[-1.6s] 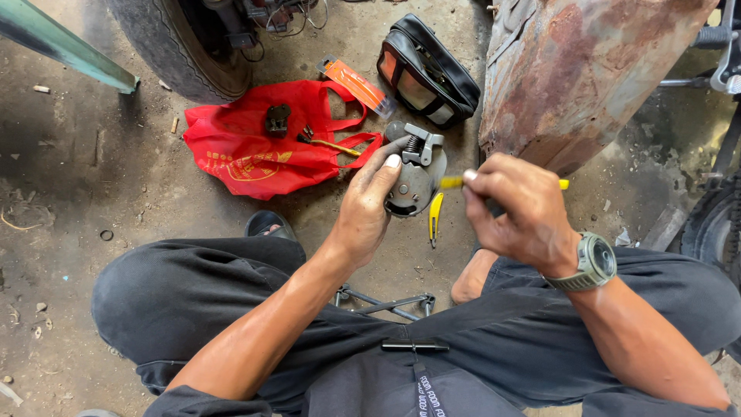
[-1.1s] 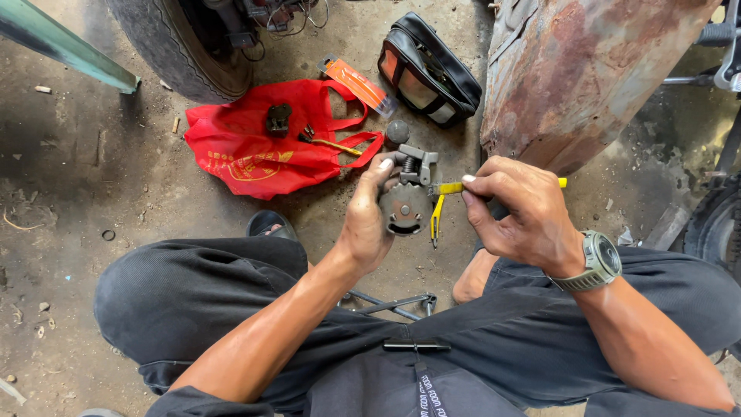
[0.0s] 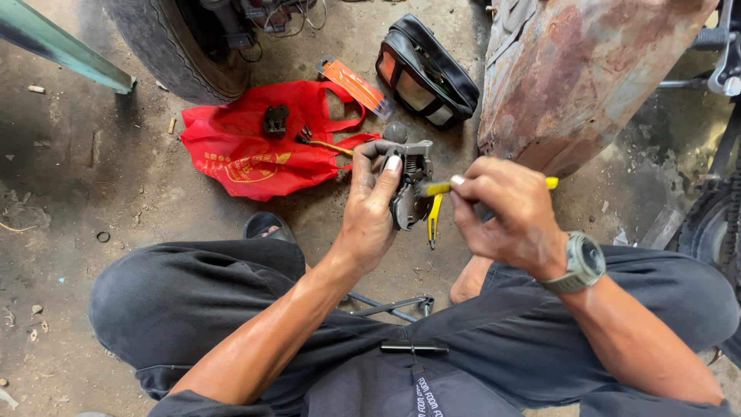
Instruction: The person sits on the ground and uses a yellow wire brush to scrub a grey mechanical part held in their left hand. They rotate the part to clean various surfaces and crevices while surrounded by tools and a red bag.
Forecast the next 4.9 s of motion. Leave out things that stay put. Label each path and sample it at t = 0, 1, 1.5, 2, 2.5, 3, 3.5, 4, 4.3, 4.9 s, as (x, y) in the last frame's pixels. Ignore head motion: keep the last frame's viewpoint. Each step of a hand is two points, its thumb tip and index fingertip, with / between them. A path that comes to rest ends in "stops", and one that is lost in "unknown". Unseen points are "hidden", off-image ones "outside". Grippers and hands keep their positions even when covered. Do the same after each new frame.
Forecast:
yellow wire brush: (487, 186) (470, 194) (477, 188) (469, 196) (480, 184) (510, 166) (481, 189) (496, 177) (489, 189) (486, 199)
right hand: (450, 191)/(460, 199) (434, 198)/(444, 207) (442, 190)/(449, 200) (433, 205)/(441, 212) (446, 188)/(455, 196) (476, 168)/(482, 170) (448, 193)/(450, 197) (457, 180)/(465, 181) (452, 195)/(460, 202) (451, 209)/(456, 218)

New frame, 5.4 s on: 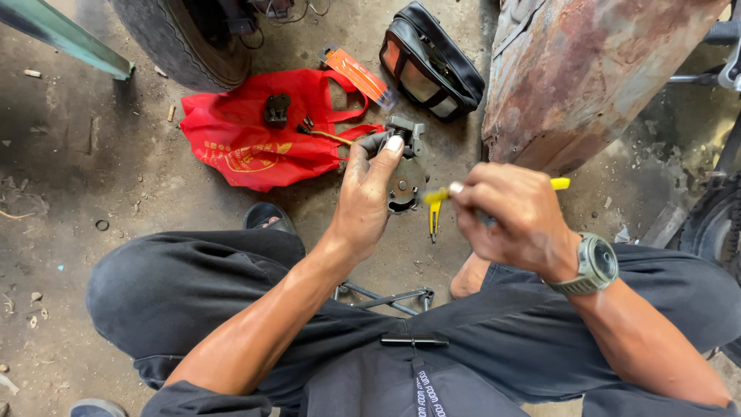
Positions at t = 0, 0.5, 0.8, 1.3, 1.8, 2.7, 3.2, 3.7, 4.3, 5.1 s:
yellow wire brush: (494, 190) (501, 175) (487, 184) (501, 171) (503, 169) (518, 163) (488, 184) (496, 168) (477, 194) (488, 180)
left hand: (392, 142)/(389, 141) (404, 146)/(403, 141) (396, 146)/(408, 153) (393, 146)/(414, 155) (405, 146)/(427, 156) (405, 144)/(429, 158) (398, 147)/(419, 159) (393, 147)/(416, 159) (393, 146)/(420, 159) (387, 150)/(413, 161)
right hand: (454, 201)/(463, 208) (464, 186)/(475, 189) (450, 203)/(458, 210) (462, 182)/(468, 189) (461, 185)/(468, 187) (484, 175)/(491, 180) (450, 200)/(457, 208) (458, 180)/(467, 185) (446, 210)/(451, 215) (453, 189)/(458, 194)

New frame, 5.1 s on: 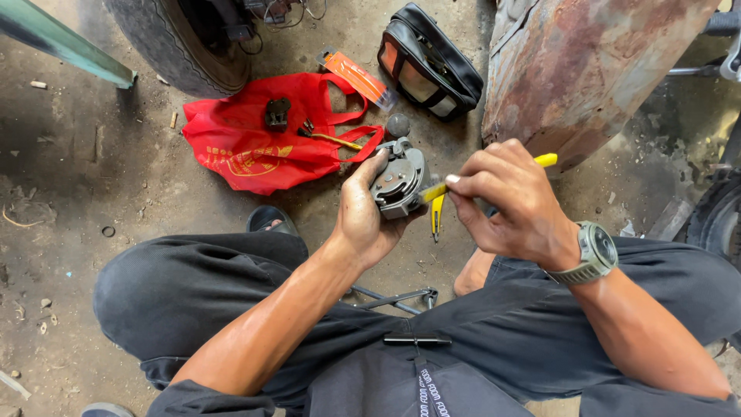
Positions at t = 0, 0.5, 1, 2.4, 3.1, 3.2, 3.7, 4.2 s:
grey metal mechanical part: (399, 180) (395, 174) (388, 169) (394, 166) (382, 157) (381, 157) (391, 163) (393, 165)
yellow wire brush: (484, 178) (480, 198) (465, 215) (474, 214) (463, 232) (462, 230) (493, 174) (484, 226)
left hand: (384, 151)/(411, 161) (371, 150)/(401, 161) (372, 146)/(393, 150) (376, 152)/(396, 148) (381, 146)/(373, 138) (378, 140)/(375, 131) (373, 128)/(401, 141) (380, 130)/(407, 146)
right hand: (450, 188)/(455, 194) (461, 184)/(458, 178) (437, 207)/(445, 204) (449, 203)/(454, 203) (440, 204)/(434, 201) (440, 204)/(436, 202) (474, 155)/(482, 151) (456, 201)/(456, 201)

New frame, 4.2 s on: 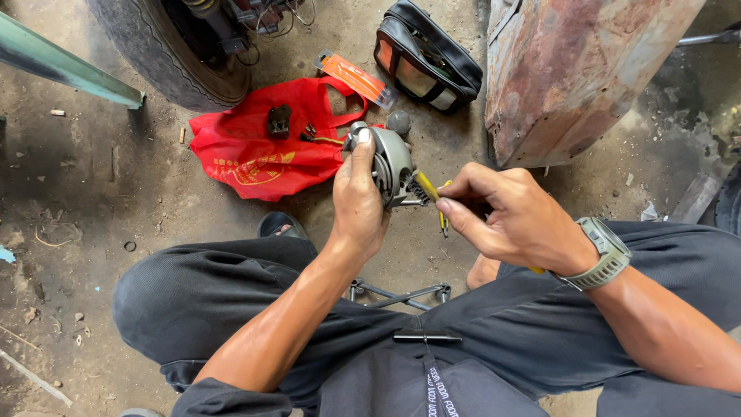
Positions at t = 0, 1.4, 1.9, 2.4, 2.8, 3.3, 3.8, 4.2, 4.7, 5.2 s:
grey metal mechanical part: (384, 166) (399, 180) (392, 175) (400, 180) (390, 173) (388, 172) (395, 172) (383, 170) (388, 169) (382, 165)
yellow wire brush: (476, 222) (474, 190) (475, 234) (488, 203) (475, 232) (475, 230) (475, 207) (474, 226) (474, 197) (457, 210)
left hand: (369, 133)/(398, 145) (377, 149)/(409, 160) (370, 145)/(402, 154) (378, 151)/(412, 163) (370, 147)/(394, 157) (361, 144)/(391, 153) (365, 142)/(403, 154) (363, 143)/(384, 149) (363, 138)/(395, 150) (363, 135)/(386, 145)
right hand: (446, 198)/(446, 198) (461, 158)/(463, 157) (437, 204)/(442, 203) (463, 171)/(467, 167) (438, 204)/(439, 199) (441, 200)/(442, 194) (456, 178)/(456, 171) (439, 196)/(438, 196) (455, 167)/(453, 162) (437, 182)/(439, 179)

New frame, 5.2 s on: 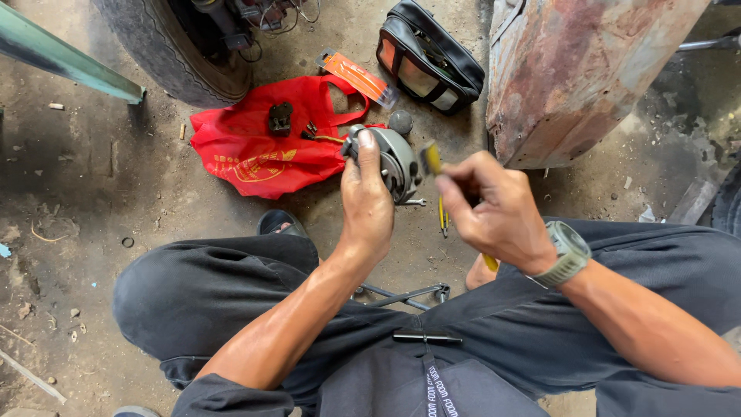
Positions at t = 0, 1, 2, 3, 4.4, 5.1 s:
grey metal mechanical part: (387, 163) (393, 168) (390, 163) (403, 172) (416, 179) (418, 180)
yellow wire brush: (462, 208) (488, 201) (460, 224) (502, 171) (494, 156) (486, 171)
left hand: (368, 132)/(391, 143) (366, 133)/(402, 153) (369, 132)/(394, 146) (377, 138)/(414, 151) (406, 151)/(433, 162) (406, 154)/(417, 171)
right hand: (443, 180)/(444, 178) (466, 169)/(464, 165) (441, 197)/(445, 191) (478, 165)/(489, 144) (464, 166)/(481, 168) (457, 187)/(468, 189)

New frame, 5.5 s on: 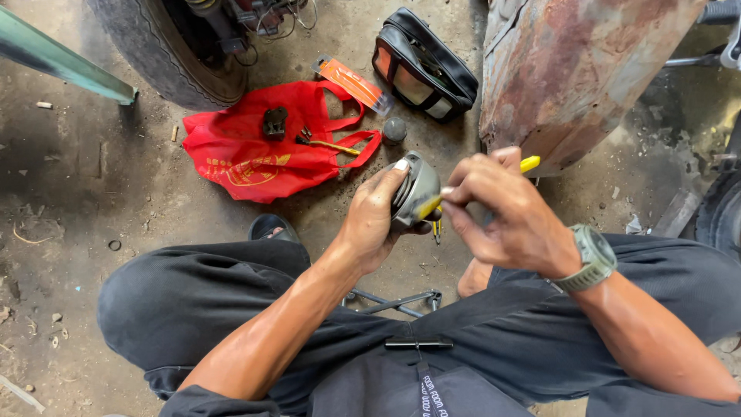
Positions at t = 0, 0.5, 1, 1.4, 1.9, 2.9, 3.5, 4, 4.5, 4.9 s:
yellow wire brush: (477, 186) (490, 176) (491, 180) (491, 177) (481, 191) (475, 199) (499, 176) (482, 190) (504, 168) (491, 184)
right hand: (446, 204)/(460, 208) (457, 190)/(472, 196) (454, 195)/(469, 205) (455, 190)/(469, 200) (449, 213)/(461, 223) (444, 221)/(456, 228) (461, 192)/(473, 205) (447, 214)/(462, 219) (467, 182)/(484, 189) (460, 201)/(468, 214)

